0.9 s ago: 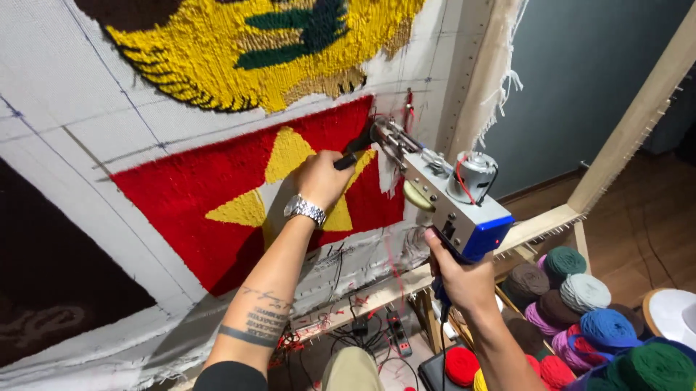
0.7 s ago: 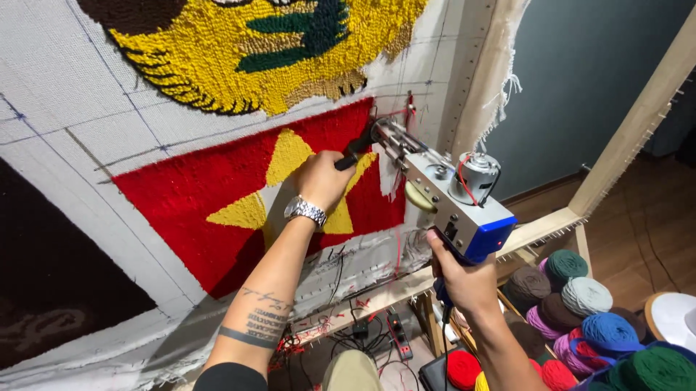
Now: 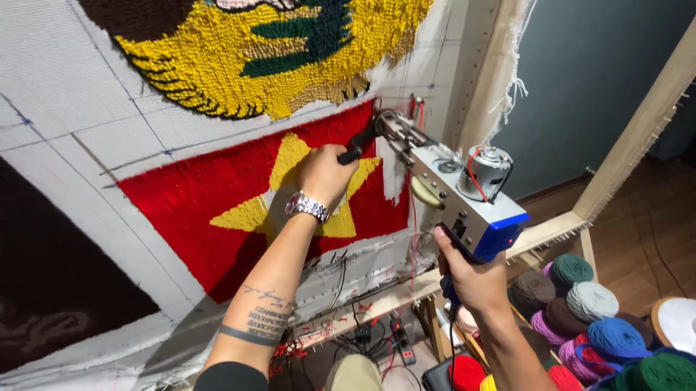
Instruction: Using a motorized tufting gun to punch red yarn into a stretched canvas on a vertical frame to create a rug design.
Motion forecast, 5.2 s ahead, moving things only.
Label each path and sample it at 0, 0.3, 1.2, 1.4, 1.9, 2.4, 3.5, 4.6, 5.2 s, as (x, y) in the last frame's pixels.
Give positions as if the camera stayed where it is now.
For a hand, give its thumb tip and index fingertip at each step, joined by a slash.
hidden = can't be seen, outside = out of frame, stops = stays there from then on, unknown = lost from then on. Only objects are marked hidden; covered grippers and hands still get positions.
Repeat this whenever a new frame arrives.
silver and blue tufting gun threaded with red yarn: (457, 195) (460, 189) (507, 190) (535, 193) (570, 210) (584, 228) (501, 236) (442, 230) (445, 222)
left hand: (357, 159)/(349, 169) (356, 155)/(348, 164) (414, 182)/(412, 172) (445, 195)/(454, 191) (457, 208)/(456, 209) (463, 218)/(461, 221) (430, 249)/(428, 240) (365, 204)/(359, 213) (362, 201)/(356, 207)
right hand: (440, 225)/(444, 253) (442, 219)/(448, 250) (494, 230)/(507, 257) (537, 254)/(544, 243) (576, 275)/(573, 276) (581, 292)/(571, 296) (508, 282)/(511, 295) (428, 270)/(438, 271) (427, 261)/(432, 284)

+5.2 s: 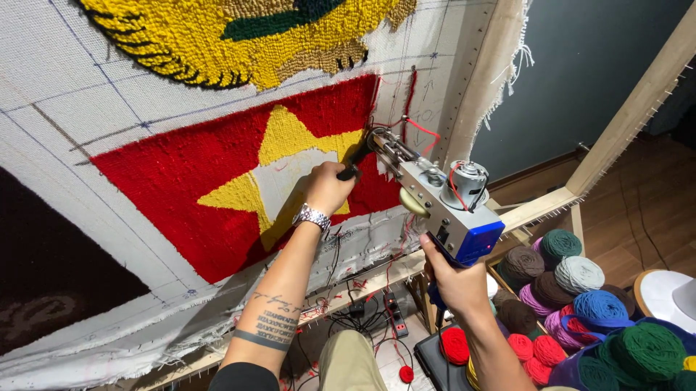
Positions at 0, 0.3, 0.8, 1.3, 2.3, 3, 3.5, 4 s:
silver and blue tufting gun threaded with red yarn: (440, 200) (444, 196) (449, 195) (449, 195) (449, 191) (513, 209) (544, 220) (509, 278)
left hand: (354, 179)/(349, 185) (353, 171)/(347, 177) (351, 164)/(345, 174) (350, 159)/(344, 169) (347, 147)/(342, 164) (428, 200)/(441, 190) (448, 207)/(449, 205) (431, 270)/(429, 263)
right hand: (422, 239)/(427, 262) (430, 237)/(434, 244) (431, 236)/(436, 242) (431, 235)/(436, 236) (425, 229)/(431, 223) (502, 262)/(506, 256) (537, 283)/(539, 282) (521, 330)/(532, 338)

